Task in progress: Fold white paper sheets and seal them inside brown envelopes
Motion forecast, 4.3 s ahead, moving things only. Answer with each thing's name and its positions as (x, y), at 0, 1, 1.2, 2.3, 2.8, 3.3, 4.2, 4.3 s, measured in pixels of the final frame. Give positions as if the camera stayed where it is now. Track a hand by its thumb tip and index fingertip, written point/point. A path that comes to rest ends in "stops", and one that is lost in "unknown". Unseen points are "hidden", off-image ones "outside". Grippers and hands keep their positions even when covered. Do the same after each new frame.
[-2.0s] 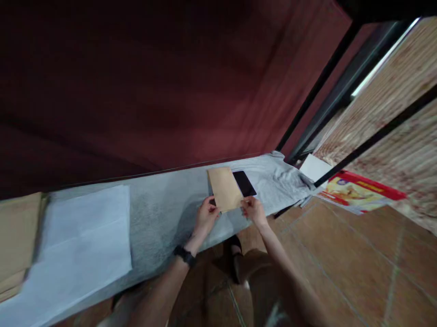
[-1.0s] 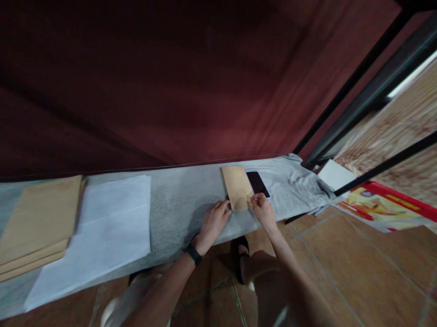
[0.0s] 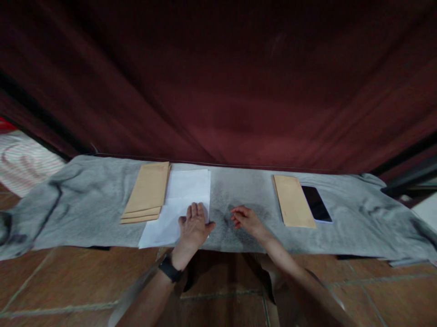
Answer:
white paper sheet: (180, 204) (180, 204) (180, 204) (180, 204) (182, 204) (204, 202) (240, 206) (241, 205)
left hand: (211, 223)/(200, 205) (207, 230)/(200, 208) (205, 238)/(199, 208) (202, 242)/(198, 208) (202, 232)/(198, 208) (225, 233)/(228, 214) (236, 211)/(232, 197) (243, 211)/(241, 197)
right hand: (231, 213)/(231, 214) (219, 217)/(217, 215) (214, 219)/(211, 216) (212, 220)/(210, 219) (207, 221)/(205, 220) (223, 207)/(221, 207) (262, 210)/(261, 202) (263, 207)/(264, 196)

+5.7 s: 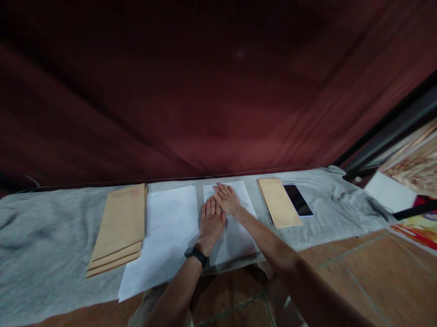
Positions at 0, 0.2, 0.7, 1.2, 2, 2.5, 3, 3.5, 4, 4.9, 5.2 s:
white paper sheet: (229, 219) (229, 219) (229, 219) (229, 219) (229, 219) (231, 212) (238, 211) (235, 207) (234, 207) (231, 205) (230, 202)
left hand: (222, 213)/(218, 200) (223, 213)/(219, 200) (233, 220)/(228, 205) (235, 238)/(229, 220) (230, 264)/(236, 237) (225, 250)/(234, 241) (232, 243)/(230, 235) (227, 221)/(219, 220) (223, 222)/(219, 220) (215, 217)/(211, 225) (210, 212)/(207, 220)
right hand: (215, 196)/(212, 188) (225, 191)/(228, 181) (242, 200)/(245, 191) (233, 223)/(230, 210) (247, 224)/(244, 210) (250, 225)/(242, 214) (260, 232)/(251, 230) (257, 212)/(252, 212) (254, 213)/(250, 214) (253, 211)/(253, 217) (253, 205)/(252, 209)

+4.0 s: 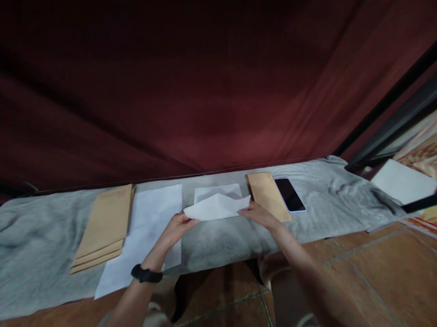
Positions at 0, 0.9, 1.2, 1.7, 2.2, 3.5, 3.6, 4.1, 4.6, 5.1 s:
left hand: (201, 221)/(201, 219) (195, 216)/(192, 225) (193, 211)/(190, 219) (192, 212)/(192, 217) (192, 210)/(191, 212) (192, 209)/(190, 209) (192, 209)/(190, 209) (215, 205)/(213, 195) (216, 197)/(213, 189) (209, 199)/(199, 190)
right hand: (238, 211)/(235, 212) (238, 208)/(239, 215) (239, 203)/(240, 207) (240, 202)/(240, 206) (239, 201)/(241, 201) (211, 204)/(213, 193) (210, 205)/(213, 193) (214, 206)/(212, 194) (216, 203)/(216, 192) (229, 198)/(234, 188)

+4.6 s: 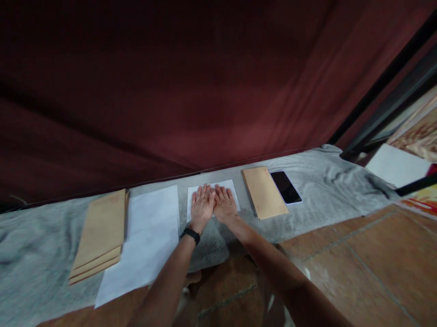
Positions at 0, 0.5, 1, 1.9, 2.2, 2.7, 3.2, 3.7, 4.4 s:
white paper sheet: (212, 200) (212, 200) (212, 200) (212, 200) (212, 200) (212, 200) (212, 200) (212, 200) (216, 187)
left hand: (212, 195)/(209, 187) (205, 198)/(195, 190) (203, 200)/(197, 191) (213, 197)/(210, 187) (205, 198)/(200, 188) (203, 198)/(194, 189) (203, 199)/(196, 189) (203, 198)/(196, 189) (223, 203)/(215, 186)
right hand: (213, 201)/(212, 190) (225, 195)/(230, 185) (209, 196)/(210, 187) (219, 196)/(220, 186) (222, 195)/(226, 184) (221, 195)/(224, 184) (215, 198)/(217, 187) (229, 194)/(234, 184) (232, 181)/(233, 182)

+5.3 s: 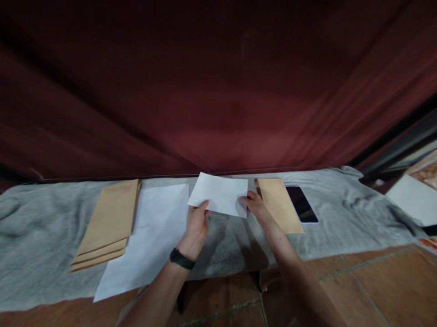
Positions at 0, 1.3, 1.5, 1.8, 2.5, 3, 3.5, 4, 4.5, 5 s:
white paper sheet: (220, 194) (225, 212) stops
left hand: (210, 202)/(204, 197) (203, 214)/(203, 210) (224, 210)/(224, 200) (231, 208)/(228, 196) (220, 209)/(216, 197) (218, 210)/(219, 197) (219, 210)/(215, 197) (218, 212)/(214, 199) (217, 211)/(209, 199) (227, 213)/(226, 199)
right hand: (240, 200)/(239, 200) (223, 208)/(221, 198) (224, 211)/(221, 199) (227, 212)/(224, 198) (238, 205)/(241, 194) (222, 209)/(221, 198) (234, 206)/(237, 194) (230, 209)/(230, 198) (239, 211)/(243, 199) (233, 208)/(232, 197)

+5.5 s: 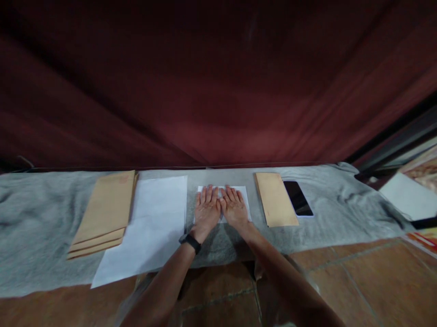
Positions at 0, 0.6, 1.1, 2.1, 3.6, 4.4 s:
left hand: (217, 201)/(216, 189) (216, 201)/(211, 188) (213, 200)/(207, 188) (219, 201)/(213, 188) (232, 212)/(241, 221) (203, 204)/(200, 194)
right hand: (222, 200)/(222, 191) (231, 199)/(236, 187) (235, 200)/(242, 188) (244, 202)/(249, 191) unknown

